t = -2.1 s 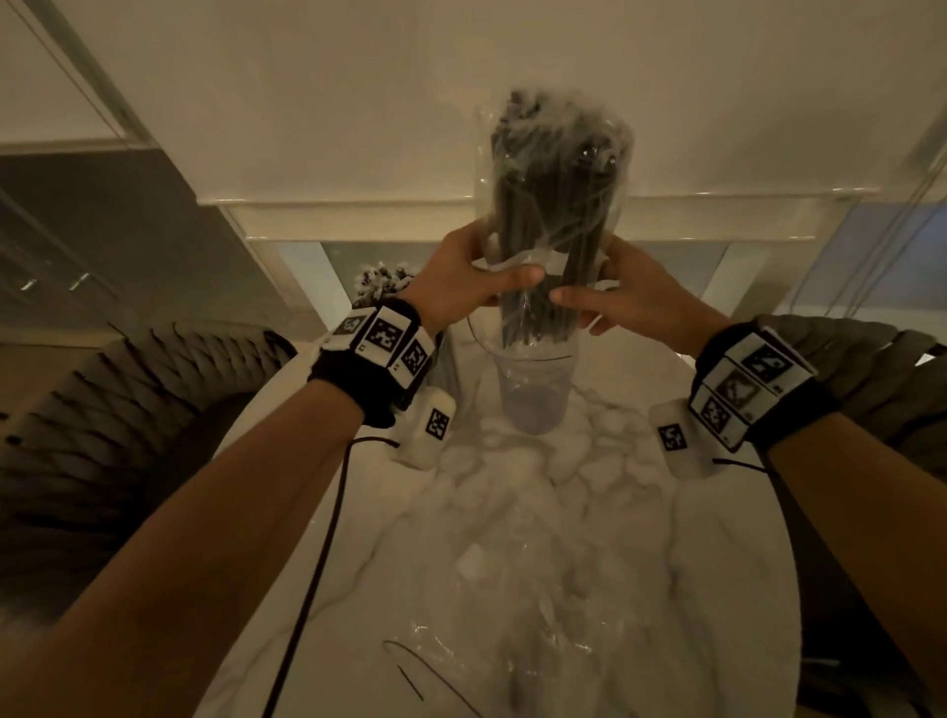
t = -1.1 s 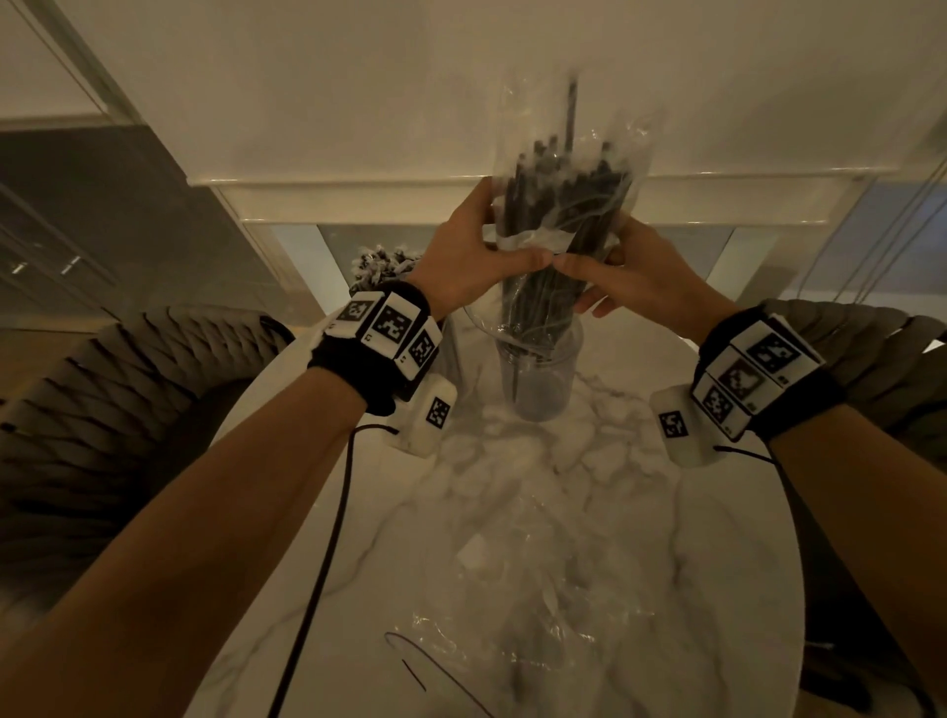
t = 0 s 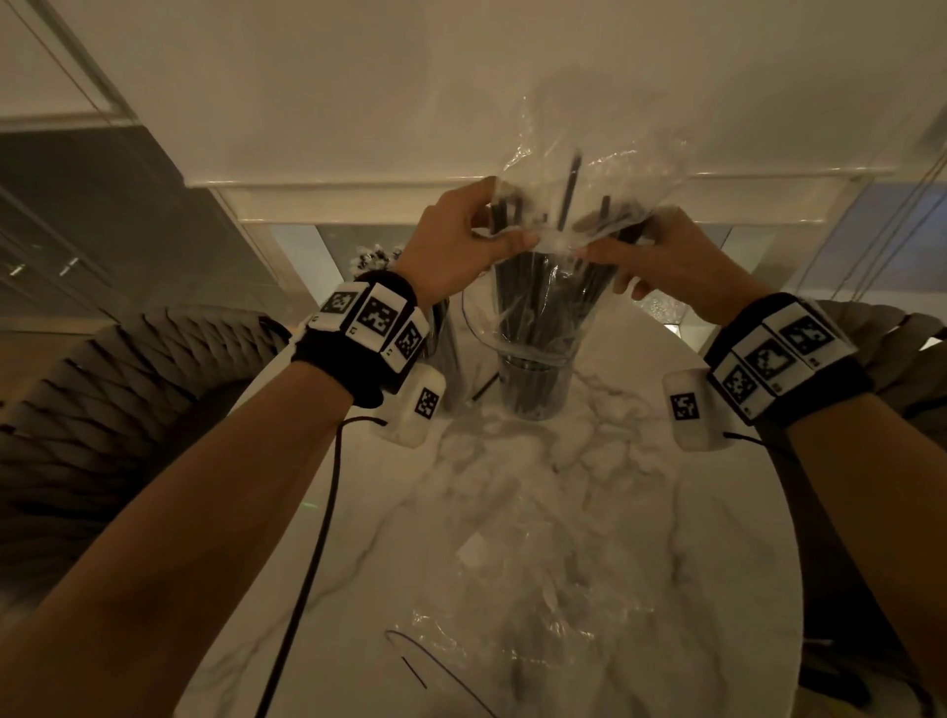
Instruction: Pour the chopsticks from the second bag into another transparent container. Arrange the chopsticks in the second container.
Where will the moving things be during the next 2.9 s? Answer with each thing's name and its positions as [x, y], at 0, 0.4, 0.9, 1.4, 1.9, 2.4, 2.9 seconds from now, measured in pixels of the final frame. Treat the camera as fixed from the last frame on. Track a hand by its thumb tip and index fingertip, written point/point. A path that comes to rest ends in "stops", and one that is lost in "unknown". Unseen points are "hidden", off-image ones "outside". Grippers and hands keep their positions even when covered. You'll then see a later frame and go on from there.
bundle of black wrapped chopsticks: [545, 303] [537, 327] stops
clear plastic zip bag: [562, 219] [563, 216] [551, 211] [568, 130] [424, 428] [403, 495] [349, 627]
left hand: [537, 230]/[529, 210] [513, 210]/[513, 215] [484, 190]/[485, 182] [428, 66]/[441, 69] [342, 385]/[347, 385] [295, 489]/[306, 490] unknown
right hand: [581, 244]/[575, 231] [604, 221]/[601, 218] [607, 217]/[603, 217] [728, 58]/[692, 82] [514, 430]/[507, 448] [466, 497]/[483, 520] unknown

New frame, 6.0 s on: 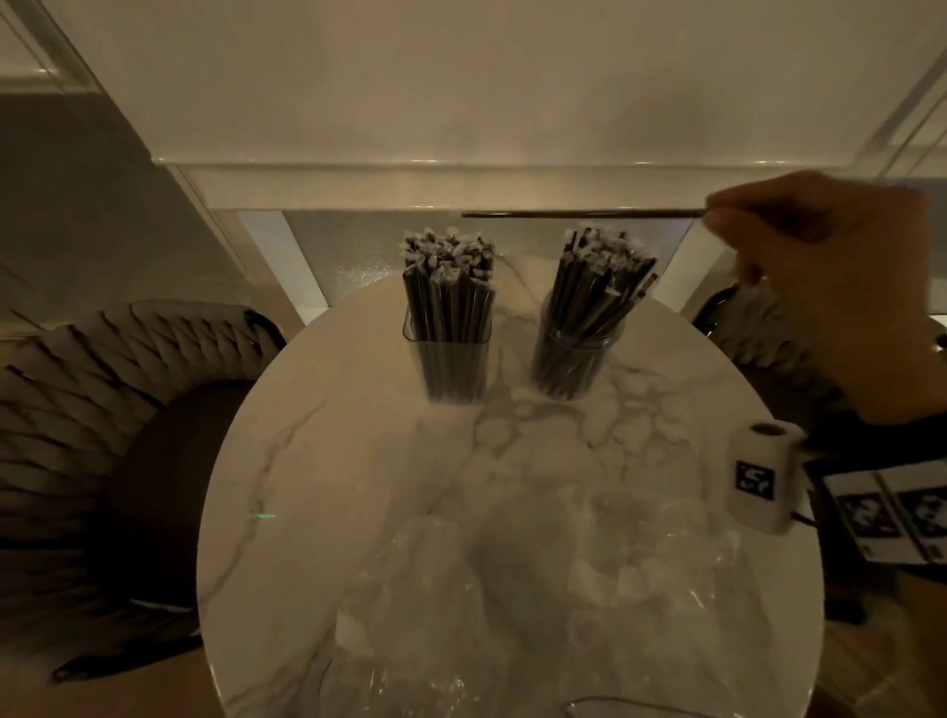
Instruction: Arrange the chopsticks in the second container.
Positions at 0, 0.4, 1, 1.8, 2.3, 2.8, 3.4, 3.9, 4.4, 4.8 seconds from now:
bundle of black wrapped chopsticks: [587, 308] [587, 308] [587, 308] [600, 296] [599, 300] [608, 299] [606, 294] [600, 302] stops

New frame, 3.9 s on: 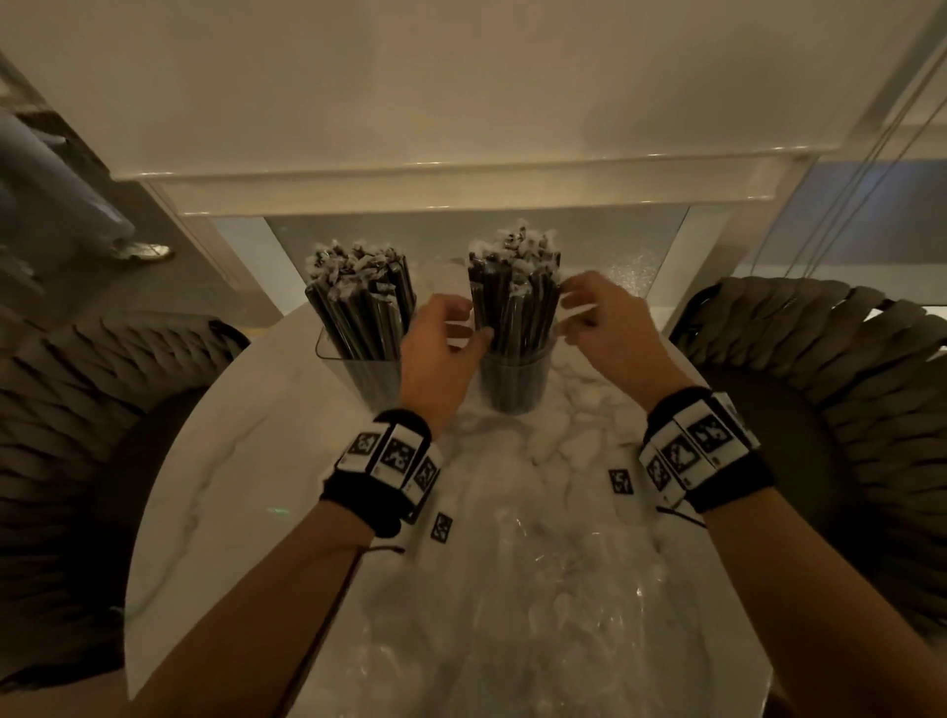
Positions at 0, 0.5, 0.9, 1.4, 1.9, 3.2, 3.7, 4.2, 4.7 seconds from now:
left hand: [485, 329]/[473, 311] [524, 337]/[496, 284] [541, 346]/[491, 271] [542, 274]/[490, 192] [534, 345]/[495, 282] [512, 314]/[508, 321] [498, 325]/[492, 323] [497, 317]/[472, 282] [486, 320]/[464, 285]
right hand: [565, 320]/[560, 298] [529, 305]/[523, 300] [538, 309]/[568, 264] [524, 268]/[550, 196] [533, 329]/[543, 251] [520, 311]/[519, 307] [540, 325]/[548, 328] [526, 298]/[537, 291] [501, 309]/[524, 314]

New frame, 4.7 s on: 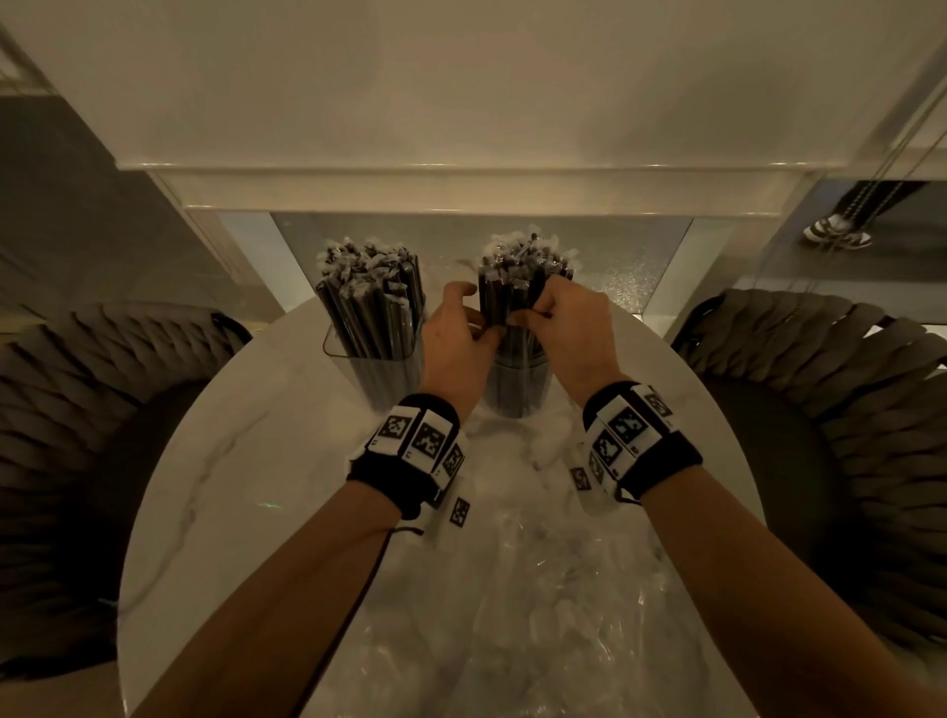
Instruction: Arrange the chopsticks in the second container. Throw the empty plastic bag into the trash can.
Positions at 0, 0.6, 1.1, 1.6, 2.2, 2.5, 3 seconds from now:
clear plastic zip bag: [402, 644] [402, 644] [402, 644] [402, 644] [402, 644] [347, 573] [379, 485]
clear plastic zip bag: [565, 610] [565, 610] [562, 662] [425, 500] [271, 619] [287, 626] [274, 535]
left hand: [497, 322]/[475, 286] [484, 345]/[473, 306] [545, 534]/[527, 455] [349, 364]/[356, 360] [230, 570]/[211, 508] [261, 671]/[258, 551] [228, 563]/[264, 519]
right hand: [512, 312]/[534, 317] [546, 330]/[558, 337] [565, 544]/[573, 538] [505, 485]/[516, 434] [252, 650]/[363, 566] [307, 624]/[351, 614] [183, 564]/[237, 478]

